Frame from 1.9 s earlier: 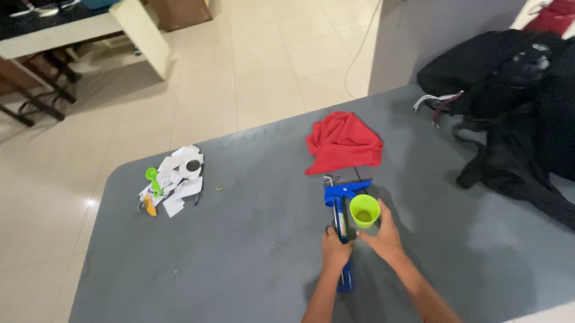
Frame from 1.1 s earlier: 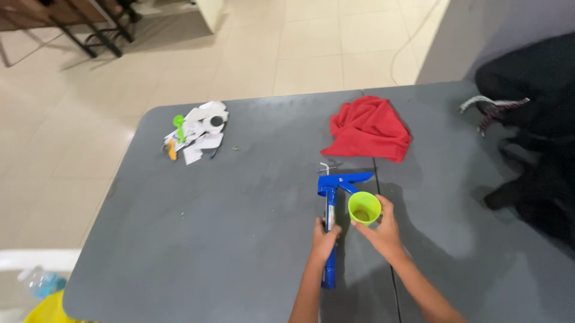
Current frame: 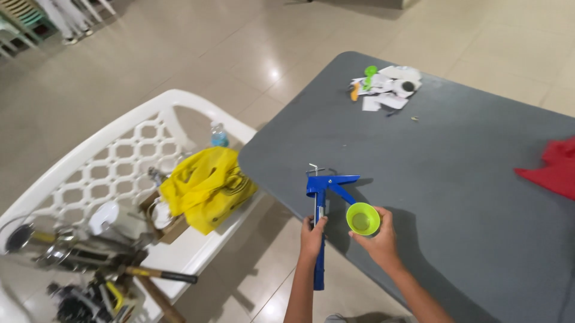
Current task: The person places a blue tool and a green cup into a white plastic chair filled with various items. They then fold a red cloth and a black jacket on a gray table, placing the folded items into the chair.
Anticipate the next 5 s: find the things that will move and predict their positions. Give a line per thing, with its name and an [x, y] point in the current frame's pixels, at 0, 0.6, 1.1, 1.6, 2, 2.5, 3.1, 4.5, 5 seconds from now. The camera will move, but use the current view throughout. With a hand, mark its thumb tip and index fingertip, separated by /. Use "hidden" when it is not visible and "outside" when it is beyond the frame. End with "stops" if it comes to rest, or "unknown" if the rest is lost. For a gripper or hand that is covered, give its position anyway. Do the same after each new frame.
blue caulking gun: [320, 219] [248, 209] [225, 197] [193, 206] [180, 220] [167, 225] [161, 223] [165, 208] [165, 208]
green plastic cup: [363, 219] [267, 183] [231, 154] [192, 158] [161, 171] [151, 176] [158, 175] [203, 101] [205, 116]
yellow tote bag: [207, 188] [207, 188] [207, 188] [207, 188] [207, 188] [207, 188] [207, 188] [214, 142] [225, 159]
left hand: [325, 217]/[319, 216] [249, 205]/[248, 208] [224, 190]/[224, 197] [196, 198]/[191, 207] [184, 215]/[177, 220] [172, 218]/[164, 227] [170, 217]/[155, 225] [230, 155]/[222, 147] [240, 175]/[239, 169]
right hand: [351, 232]/[374, 208] [270, 202]/[283, 176] [239, 175]/[244, 152] [204, 178]/[208, 159] [176, 191]/[180, 172] [169, 195]/[170, 179] [177, 195]/[178, 179] [215, 119]/[218, 103] [221, 129]/[214, 117]

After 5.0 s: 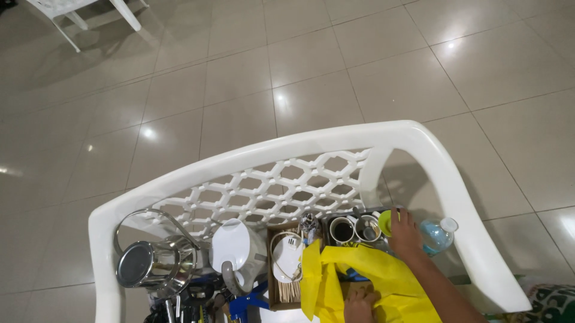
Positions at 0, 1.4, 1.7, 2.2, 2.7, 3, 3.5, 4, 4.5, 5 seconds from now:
yellow tote bag: [368, 287] [365, 296] [363, 303] [368, 298] [377, 318] outside outside outside outside outside
left hand: [374, 314]/[377, 298] [340, 309]/[333, 299] [317, 292]/[308, 299] outside [300, 288]/[301, 268] outside/[334, 293] outside/[331, 275] [341, 258]/[347, 250] [390, 314]/[386, 272] [347, 256]/[353, 250]
right hand: [394, 237]/[394, 207] [370, 313]/[364, 298] [402, 278]/[403, 275] outside/[381, 307] [465, 275]/[435, 261] [462, 284]/[450, 266] [397, 295]/[385, 278] [449, 257]/[433, 261] [370, 295]/[359, 273] [403, 289]/[402, 273]

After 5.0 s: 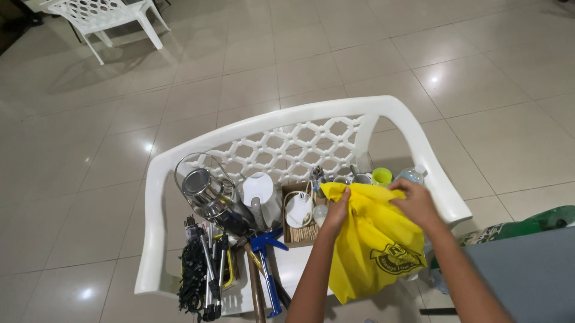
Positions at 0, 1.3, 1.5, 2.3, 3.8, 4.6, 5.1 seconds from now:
yellow tote bag: [376, 240] [369, 248] [368, 242] [366, 245] [360, 251] stops
left hand: [348, 189]/[352, 191] [361, 218]/[362, 200] [360, 220]/[361, 206] [331, 272]/[330, 266] [336, 217]/[317, 209] [333, 209]/[339, 219] [363, 227]/[359, 222]
right hand: [388, 203]/[387, 193] [369, 204]/[359, 203] [378, 180]/[373, 179] [407, 174]/[405, 174] [362, 211]/[360, 207] [355, 238]/[352, 235] [361, 222]/[358, 206]

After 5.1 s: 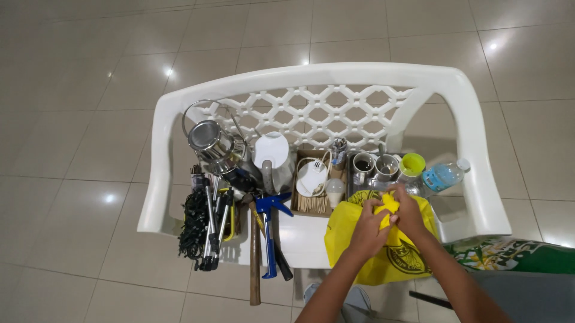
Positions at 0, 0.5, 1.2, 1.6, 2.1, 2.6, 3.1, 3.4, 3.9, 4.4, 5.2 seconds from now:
yellow tote bag: [382, 240] [382, 236] [376, 233] [366, 240] [323, 193] [287, 143] [287, 138] [283, 136] [280, 133] [287, 145] [287, 145]
left hand: [392, 220]/[388, 212] [378, 222]/[376, 217] [346, 258]/[351, 239] [329, 266]/[309, 247] [291, 226]/[301, 220] [278, 170]/[286, 165] [280, 169]/[283, 161] [274, 164]/[280, 157] [280, 171]/[271, 185] [327, 197]/[333, 195] outside
right hand: [388, 210]/[389, 192] [399, 186]/[397, 190] [378, 233]/[379, 198] [376, 219]/[376, 200] [357, 169]/[348, 154] [298, 116]/[301, 93] [287, 147]/[285, 127] [285, 145]/[286, 117] [289, 153]/[288, 127] [354, 197]/[371, 174] outside

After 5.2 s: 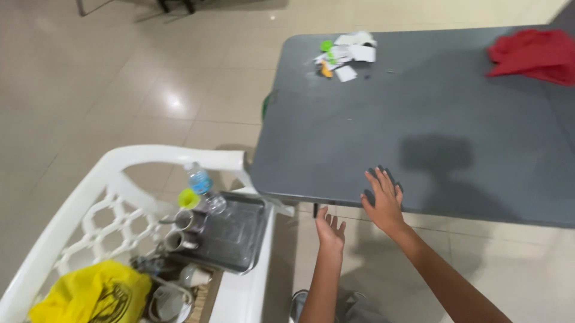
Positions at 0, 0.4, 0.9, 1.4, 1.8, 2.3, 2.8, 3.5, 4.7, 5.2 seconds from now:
gray folding table: [467, 126] [467, 126] [467, 126] [467, 126] [467, 126] [467, 126] [467, 126] outside outside outside
left hand: [324, 209]/[323, 209] [406, 248]/[400, 247] outside outside [516, 299]/[506, 296] [503, 268]/[494, 263] [512, 274]/[503, 262] [510, 267]/[503, 260] [495, 260]/[493, 253] [509, 269]/[497, 263]
right hand: [363, 196]/[367, 173] [481, 259]/[495, 239] outside outside outside outside outside outside outside outside

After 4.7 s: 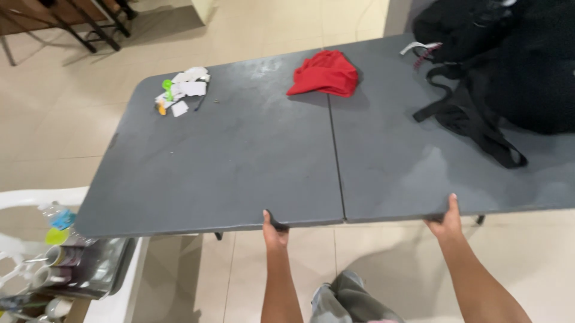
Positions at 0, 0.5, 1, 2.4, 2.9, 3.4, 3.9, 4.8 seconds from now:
gray folding table: [334, 133] [338, 138] [347, 136] [338, 132] [335, 134] [338, 135] [342, 137] [342, 168]
left hand: [264, 211]/[273, 207] [272, 216]/[278, 215] [344, 210]/[339, 212] [344, 199]/[345, 203] [343, 202]/[345, 205] [344, 206]/[347, 208] [343, 215]/[341, 219] [432, 237]/[426, 242]
right hand: [454, 193]/[439, 195] [457, 199]/[444, 199] [377, 206]/[373, 209] [371, 197]/[367, 202] [370, 200]/[365, 204] [370, 204]/[366, 207] [369, 214]/[364, 219] [509, 247]/[498, 250]

